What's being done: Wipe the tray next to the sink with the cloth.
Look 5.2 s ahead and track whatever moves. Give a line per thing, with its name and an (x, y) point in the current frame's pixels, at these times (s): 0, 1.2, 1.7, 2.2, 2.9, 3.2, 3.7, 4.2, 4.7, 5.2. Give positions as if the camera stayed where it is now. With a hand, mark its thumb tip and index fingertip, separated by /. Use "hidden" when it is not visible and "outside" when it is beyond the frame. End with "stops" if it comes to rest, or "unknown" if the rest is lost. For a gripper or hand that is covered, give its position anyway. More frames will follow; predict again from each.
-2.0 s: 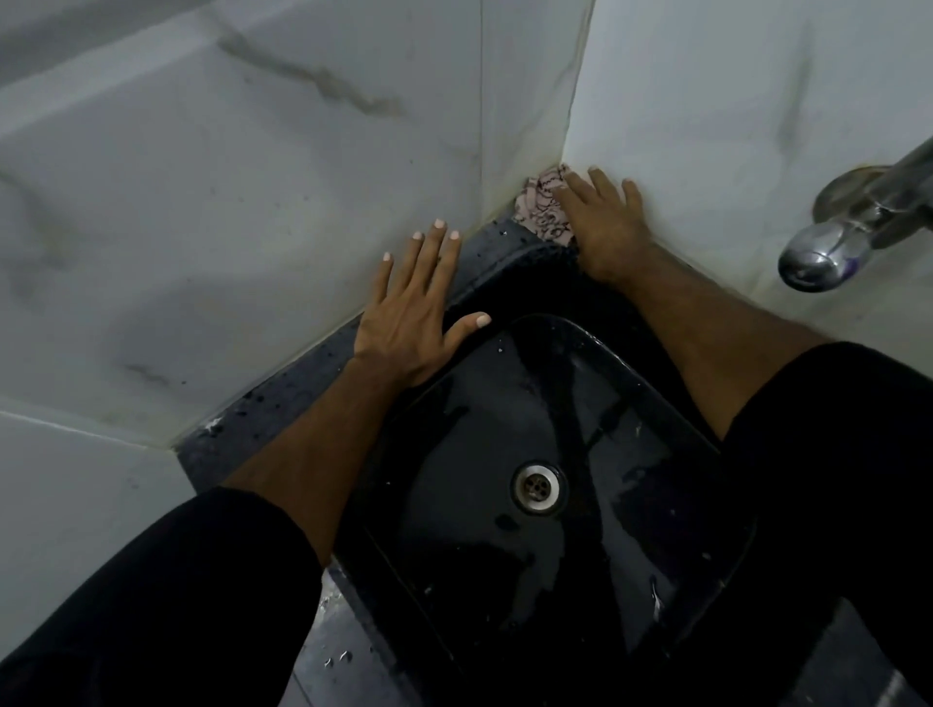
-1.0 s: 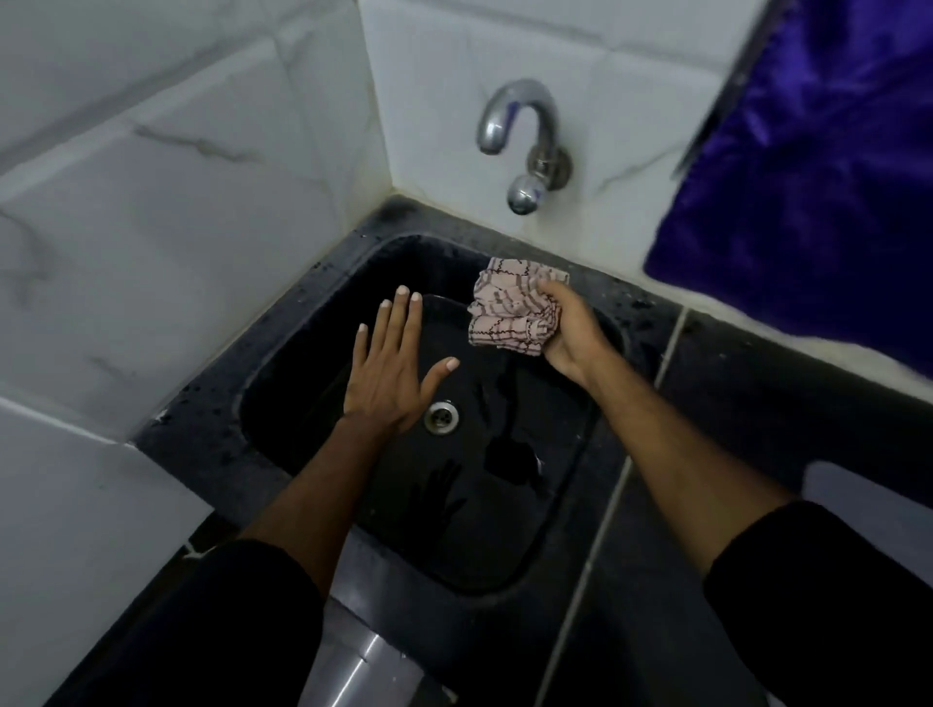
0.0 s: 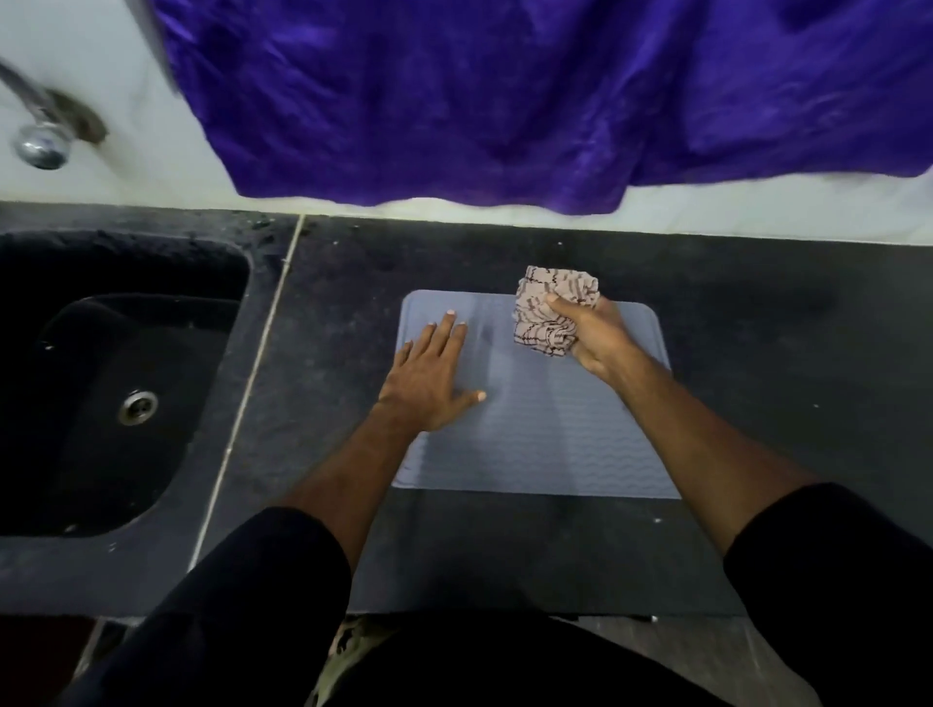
pink checkered cloth: (553, 308) (642, 322) (640, 322) (605, 322) (605, 320) (576, 303) (586, 310) (596, 315) (574, 315) (506, 306)
left hand: (485, 390)/(459, 318) (531, 444)/(546, 350) (531, 444)/(546, 349) (530, 444)/(546, 348) (530, 443)/(547, 348) (530, 443)/(548, 347) (529, 444)/(546, 349) (529, 445)/(545, 347) (529, 446)/(541, 349) (509, 444)/(509, 353)
right hand: (542, 304)/(543, 295) (653, 338)/(635, 327) (648, 340)/(624, 317) (621, 349)/(596, 328) (615, 336)/(600, 325) (586, 320)/(568, 306) (590, 314)/(587, 314) (594, 316)/(602, 319) (578, 325)/(562, 318) (527, 319)/(497, 309)

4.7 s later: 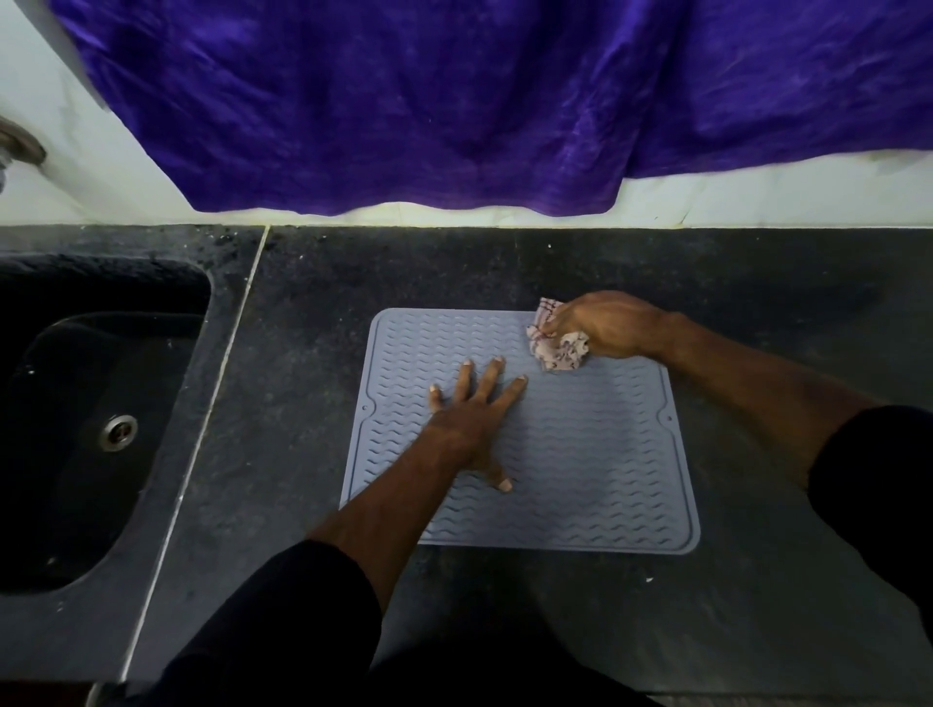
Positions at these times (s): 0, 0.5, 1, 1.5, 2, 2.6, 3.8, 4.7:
pink checkered cloth: (555, 338) (476, 331) (488, 326) (503, 334) (505, 343) (435, 346) (418, 344) (415, 344)
left hand: (503, 489)/(520, 375) (481, 487)/(483, 380) (480, 490)/(484, 381) (480, 488)/(484, 380) (481, 488)/(483, 382) (442, 488)/(441, 387) stops
right hand: (560, 349)/(544, 339) (500, 345)/(468, 333) (505, 331)/(490, 330) (513, 329)/(522, 332) (529, 348)/(499, 339) (441, 357)/(422, 339) (441, 343)/(428, 343) (424, 351)/(428, 350)

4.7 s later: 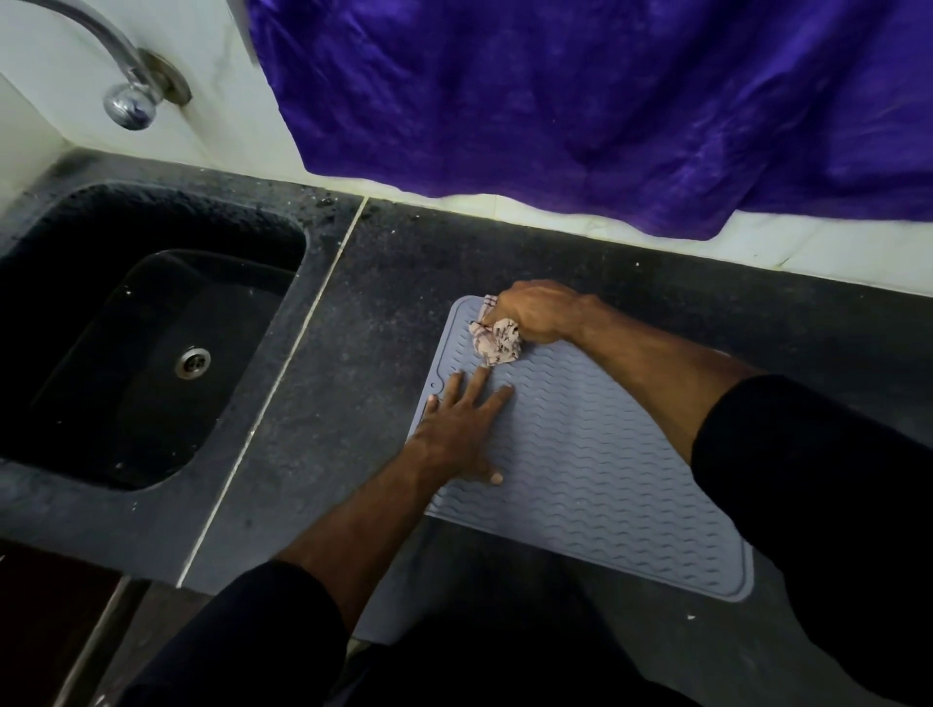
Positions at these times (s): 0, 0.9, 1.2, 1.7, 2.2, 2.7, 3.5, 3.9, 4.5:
pink checkered cloth: (494, 335) (479, 363) (497, 370) (504, 370) (531, 378) (545, 368) (609, 387) (621, 359) (642, 399)
left hand: (497, 480)/(508, 381) (497, 474)/(506, 405) (495, 475)/(505, 407) (498, 478)/(505, 409) (500, 477)/(505, 408) (498, 478)/(505, 408) (498, 478)/(504, 410) (546, 450)/(546, 398) (566, 504)/(586, 424)
right hand: (502, 343)/(505, 343) (504, 355)/(468, 346) (526, 372)/(495, 362) (515, 384)/(499, 365) (546, 395)/(523, 378) (564, 387)/(534, 368) (617, 401)/(598, 375) (623, 371)/(608, 347) (656, 407)/(634, 389)

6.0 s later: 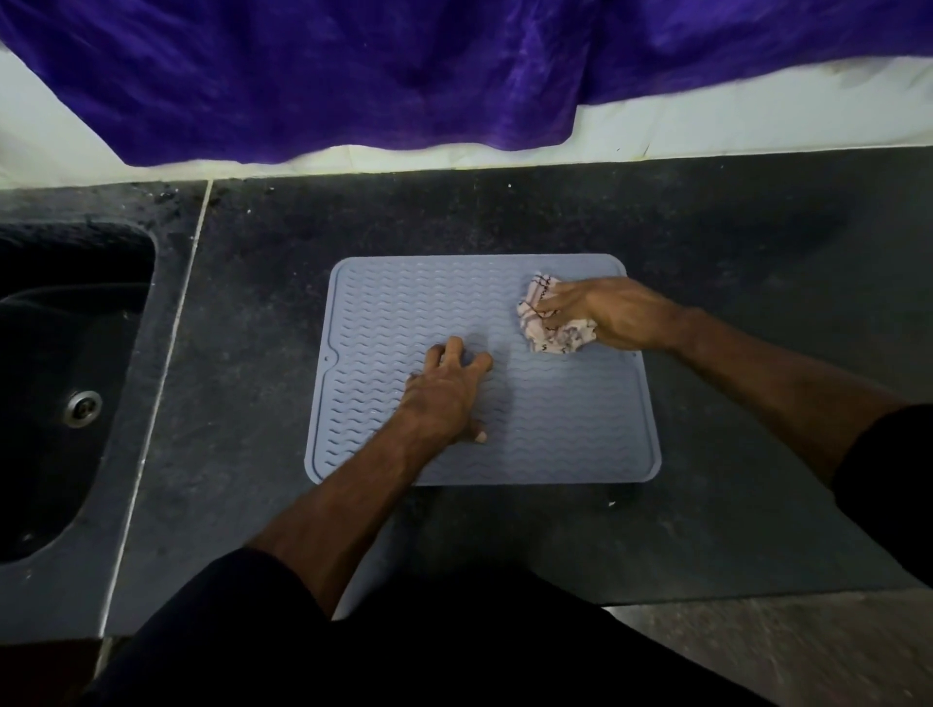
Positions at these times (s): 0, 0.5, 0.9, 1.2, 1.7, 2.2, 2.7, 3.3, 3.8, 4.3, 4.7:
pink checkered cloth: (553, 316) (565, 310) (615, 316) (608, 332) (588, 325) (629, 337) (595, 351) (550, 359) (504, 347) (536, 342) (493, 351)
left hand: (482, 436)/(485, 355) (484, 436)/(485, 355) (483, 436)/(485, 355) (485, 437)/(484, 355) (484, 435)/(485, 353) (483, 437)/(485, 356) (483, 437)/(484, 354) (482, 437)/(483, 355) (481, 437)/(484, 349) (473, 434)/(448, 352) (461, 438)/(431, 361)
right hand: (578, 344)/(547, 323) (580, 325)/(555, 307) (628, 316)/(605, 307) (631, 351)/(600, 328) (603, 347)/(576, 322) (634, 339)/(616, 328) (612, 361)/(581, 337) (575, 378)/(542, 359) (517, 362)/(486, 346) (552, 350)/(522, 332) (522, 364)/(480, 350)

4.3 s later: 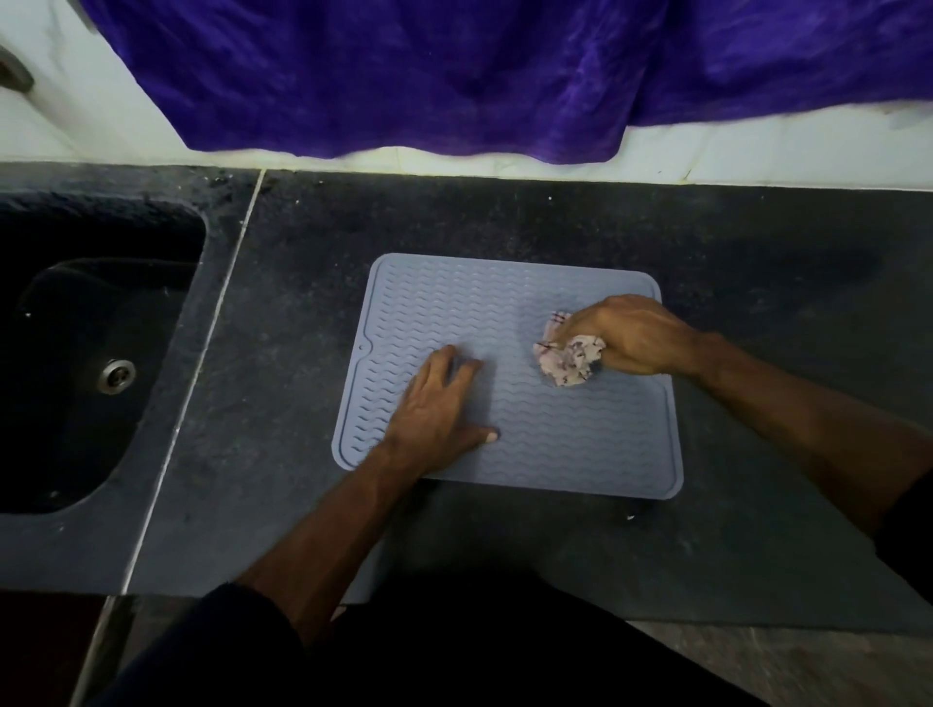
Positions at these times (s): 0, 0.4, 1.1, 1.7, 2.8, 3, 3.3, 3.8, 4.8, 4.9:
pink checkered cloth: (567, 351) (523, 356) (499, 363) (473, 357) (492, 366) (429, 351) (473, 362) (422, 352) (397, 345) (394, 344)
left hand: (497, 435)/(479, 353) (485, 438)/(462, 361) (460, 435)/(453, 363) (460, 434)/(456, 361) (436, 436)/(416, 368) (437, 435)/(417, 363) (434, 437)/(416, 368) (437, 434)/(401, 367) (443, 439)/(351, 337) (444, 438)/(347, 336)
right hand: (583, 360)/(554, 339) (552, 372)/(511, 354) (519, 382)/(485, 360) (488, 372)/(459, 353) (497, 367)/(505, 357) (457, 367)/(418, 348) (489, 371)/(473, 360) (448, 368)/(410, 345) unknown

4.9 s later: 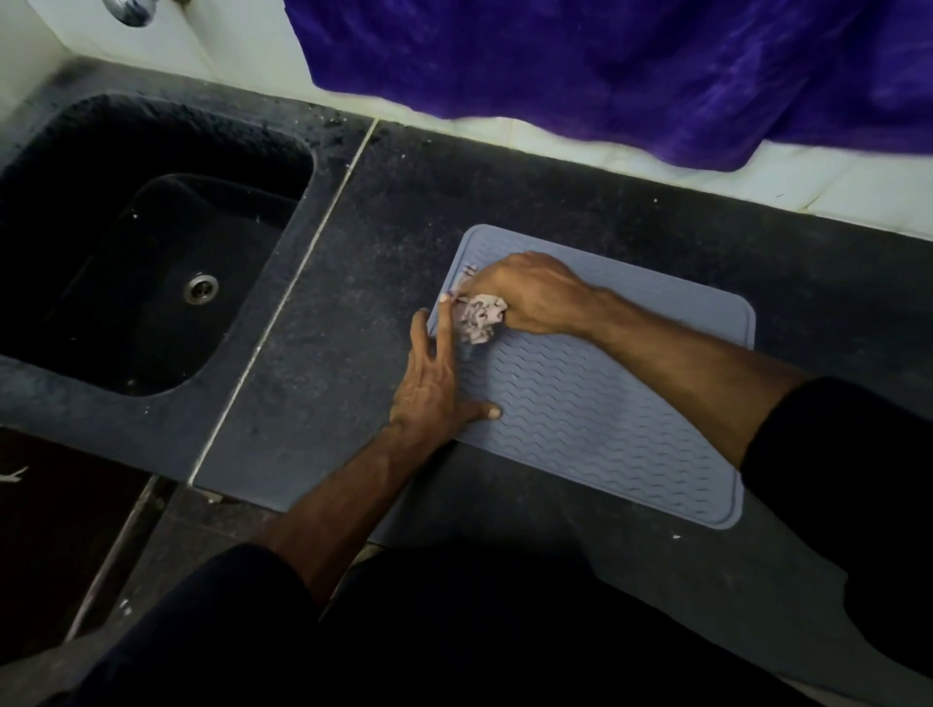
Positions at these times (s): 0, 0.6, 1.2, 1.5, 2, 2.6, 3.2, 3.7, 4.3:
pink checkered cloth: (478, 312) (485, 330) (446, 348) (479, 369) (461, 367) (504, 376) (529, 380) (572, 374) (610, 388)
left hand: (506, 413)/(440, 294) (498, 406)/(441, 304) (416, 371)/(403, 306) (419, 381)/(402, 304) (410, 378)/(401, 304) (463, 395)/(448, 343) (463, 393)/(449, 344) (485, 398)/(475, 337) (518, 438)/(517, 356)
right hand: (497, 307)/(472, 297) (505, 334)/(483, 325) (454, 362)/(436, 359) (495, 369)/(499, 360) (488, 391)/(454, 374) (527, 401)/(489, 373) (556, 405)/(518, 376) (589, 393)/(560, 361) (615, 388)/(615, 384)

